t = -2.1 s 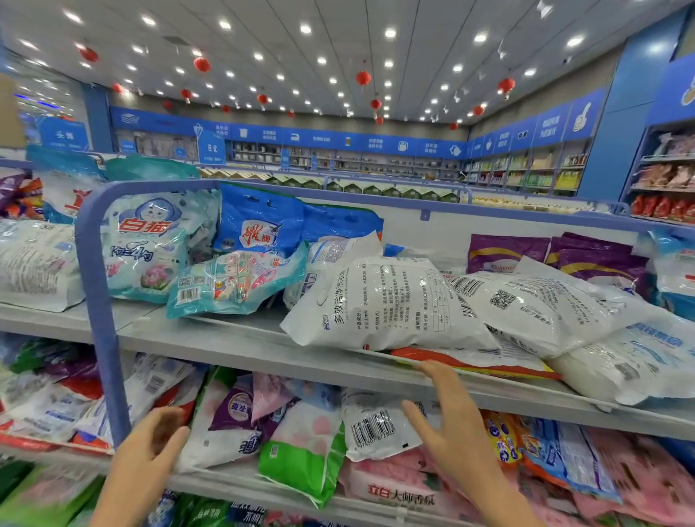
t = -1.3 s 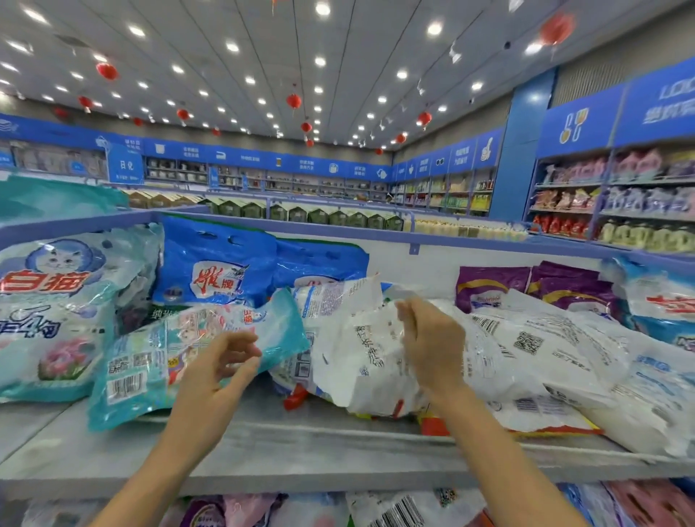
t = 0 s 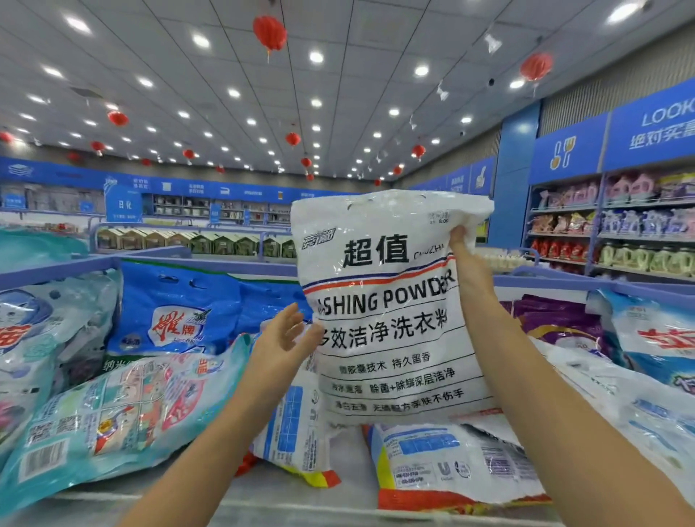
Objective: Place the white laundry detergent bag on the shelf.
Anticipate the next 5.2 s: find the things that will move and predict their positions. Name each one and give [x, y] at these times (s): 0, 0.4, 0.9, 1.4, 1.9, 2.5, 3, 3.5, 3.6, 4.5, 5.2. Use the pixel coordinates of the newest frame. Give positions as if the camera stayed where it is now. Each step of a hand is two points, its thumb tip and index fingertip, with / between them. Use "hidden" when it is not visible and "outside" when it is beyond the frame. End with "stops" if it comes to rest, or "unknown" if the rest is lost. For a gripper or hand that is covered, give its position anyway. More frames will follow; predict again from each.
white washing powder bag: [389, 306] [418, 348] [420, 350] [423, 344] [441, 335] outside hidden outside outside outside outside
left hand: [321, 319]/[314, 306] [354, 290]/[362, 311] [352, 290]/[351, 297] [394, 412]/[367, 372] [403, 406]/[385, 360] outside unknown
right hand: [465, 220]/[454, 235] [491, 254]/[473, 262] [494, 245]/[484, 240] [488, 242]/[483, 245] [553, 222]/[538, 223] outside unknown

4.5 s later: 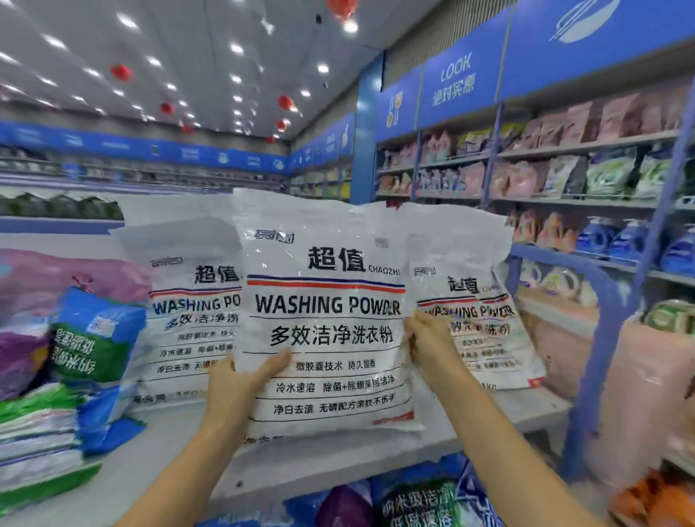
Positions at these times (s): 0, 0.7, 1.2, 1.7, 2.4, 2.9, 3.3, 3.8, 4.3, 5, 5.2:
white washing powder bag: [326, 317] [362, 316] [362, 316] [365, 316] hidden hidden hidden hidden hidden hidden hidden
left hand: [293, 355]/[279, 349] [315, 319]/[294, 323] [355, 300]/[335, 262] [314, 318]/[287, 272] unknown
right hand: [406, 324]/[405, 330] [405, 310]/[413, 290] [370, 318]/[374, 280] [381, 315]/[385, 279] outside unknown

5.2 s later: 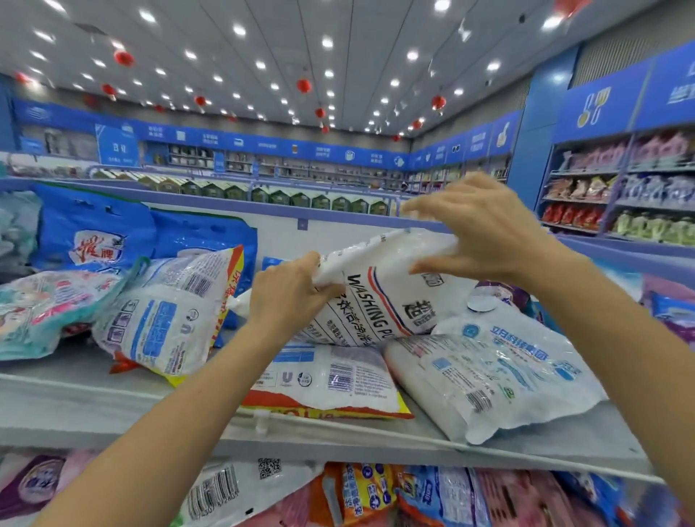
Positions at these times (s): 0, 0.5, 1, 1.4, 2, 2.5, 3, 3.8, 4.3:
white washing powder bag: [375, 291] [359, 254] [350, 271] [349, 262] [345, 262] [341, 264] [358, 254] outside outside
left hand: [347, 279]/[312, 272] [302, 252]/[283, 265] [268, 262]/[291, 273] [284, 208]/[287, 214] [259, 164]/[268, 171] [242, 151]/[257, 159] [311, 324]/[297, 291] outside outside
right hand: [402, 267]/[407, 205] [419, 255]/[413, 265] [417, 199]/[419, 202] [430, 190]/[427, 205] [445, 182]/[426, 194] [393, 312]/[388, 289] [403, 302]/[401, 293] outside outside

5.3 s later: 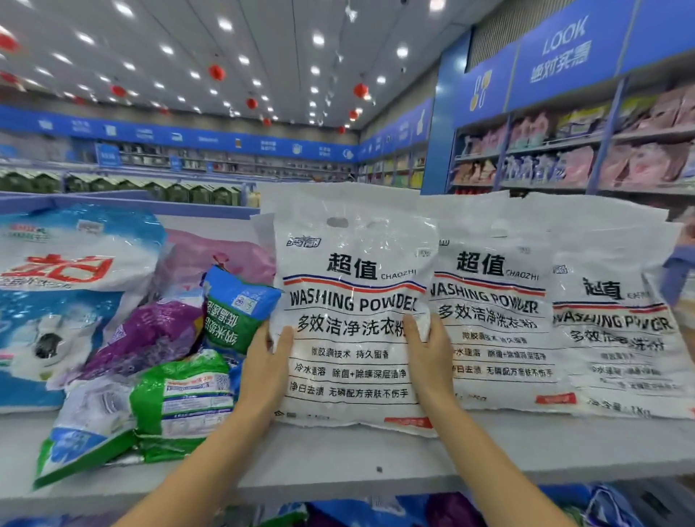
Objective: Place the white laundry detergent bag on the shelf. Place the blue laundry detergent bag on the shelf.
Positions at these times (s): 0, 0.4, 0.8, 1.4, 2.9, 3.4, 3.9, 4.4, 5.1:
left hand: [289, 325]/[282, 313] [274, 328]/[272, 315] [266, 333]/[270, 324] [46, 436]/[63, 454] outside outside outside outside outside
right hand: [406, 311]/[411, 302] [397, 326]/[417, 292] [380, 342]/[394, 301] [294, 369]/[297, 345] outside outside outside outside outside

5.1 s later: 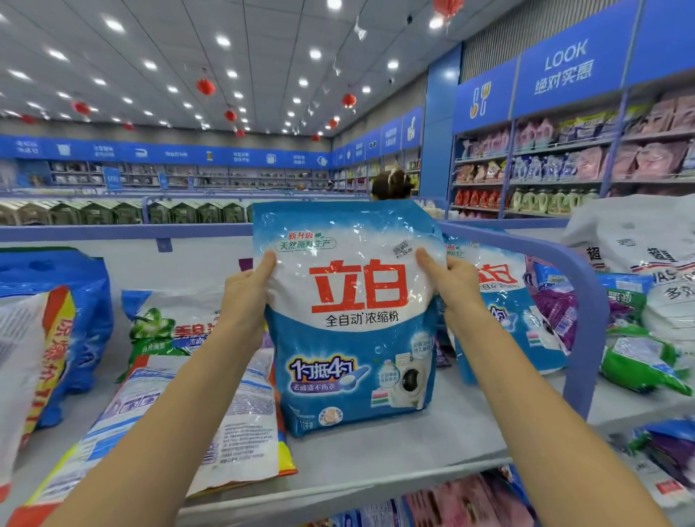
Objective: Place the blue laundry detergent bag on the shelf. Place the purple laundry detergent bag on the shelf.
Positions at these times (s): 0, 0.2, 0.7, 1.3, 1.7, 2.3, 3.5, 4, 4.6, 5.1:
blue and white Liby detergent bag: [353, 317] [363, 325] [418, 324] [417, 324] [406, 331] [477, 327] hidden [523, 320] [532, 332] [532, 332]
purple lavender detergent bag: [563, 310] [563, 310] [563, 310] [563, 310] [563, 310] [563, 310] [563, 310] [582, 294] outside [503, 284]
left hand: [274, 249]/[285, 267] [288, 259]/[301, 265] [382, 290]/[387, 294] [372, 287]/[384, 293] [377, 290]/[389, 300] [456, 280]/[467, 296] unknown
right hand: [416, 250]/[416, 259] [428, 256]/[432, 260] [489, 253]/[508, 255] [533, 280]/[514, 281] [460, 267]/[453, 271] [536, 261]/[528, 269] [602, 299]/[600, 282] [606, 265]/[599, 266] outside [540, 159]/[549, 197]

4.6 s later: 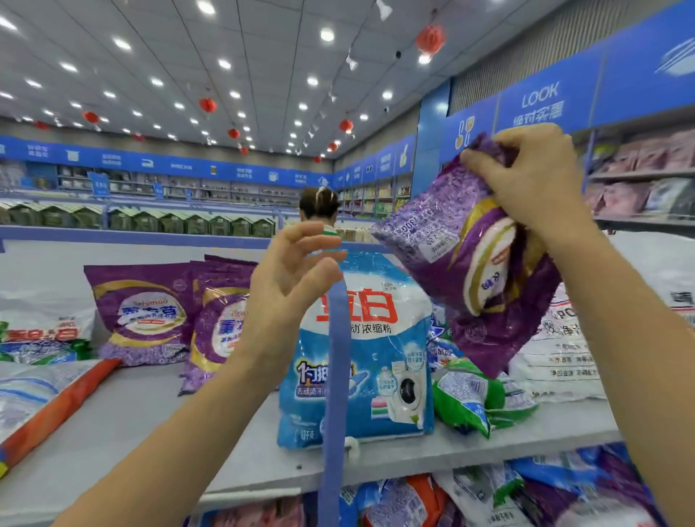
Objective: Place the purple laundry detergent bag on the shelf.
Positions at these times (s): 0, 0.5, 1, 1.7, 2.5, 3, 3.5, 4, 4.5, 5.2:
purple lavender detergent bag: [478, 250] [238, 302] [137, 318] [164, 303] [173, 356] [193, 338] [195, 318] [194, 300] [147, 313] [151, 319]
left hand: [349, 264]/[329, 228] [194, 266]/[207, 279] [75, 298]/[94, 317] [86, 334]/[96, 333] [121, 446]/[141, 398] [118, 428]/[141, 393] [130, 377]/[126, 375] [117, 389]/[117, 386] [122, 322]/[127, 316] [112, 313]/[124, 317]
right hand: [460, 150]/[499, 180] [229, 173]/[256, 213] [205, 307]/[203, 344] [164, 206]/[190, 238] [143, 249]/[185, 256] [195, 229]/[225, 243] [201, 212]/[230, 232] [203, 194]/[224, 221] [128, 220]/[162, 225] [159, 335]/[196, 307]

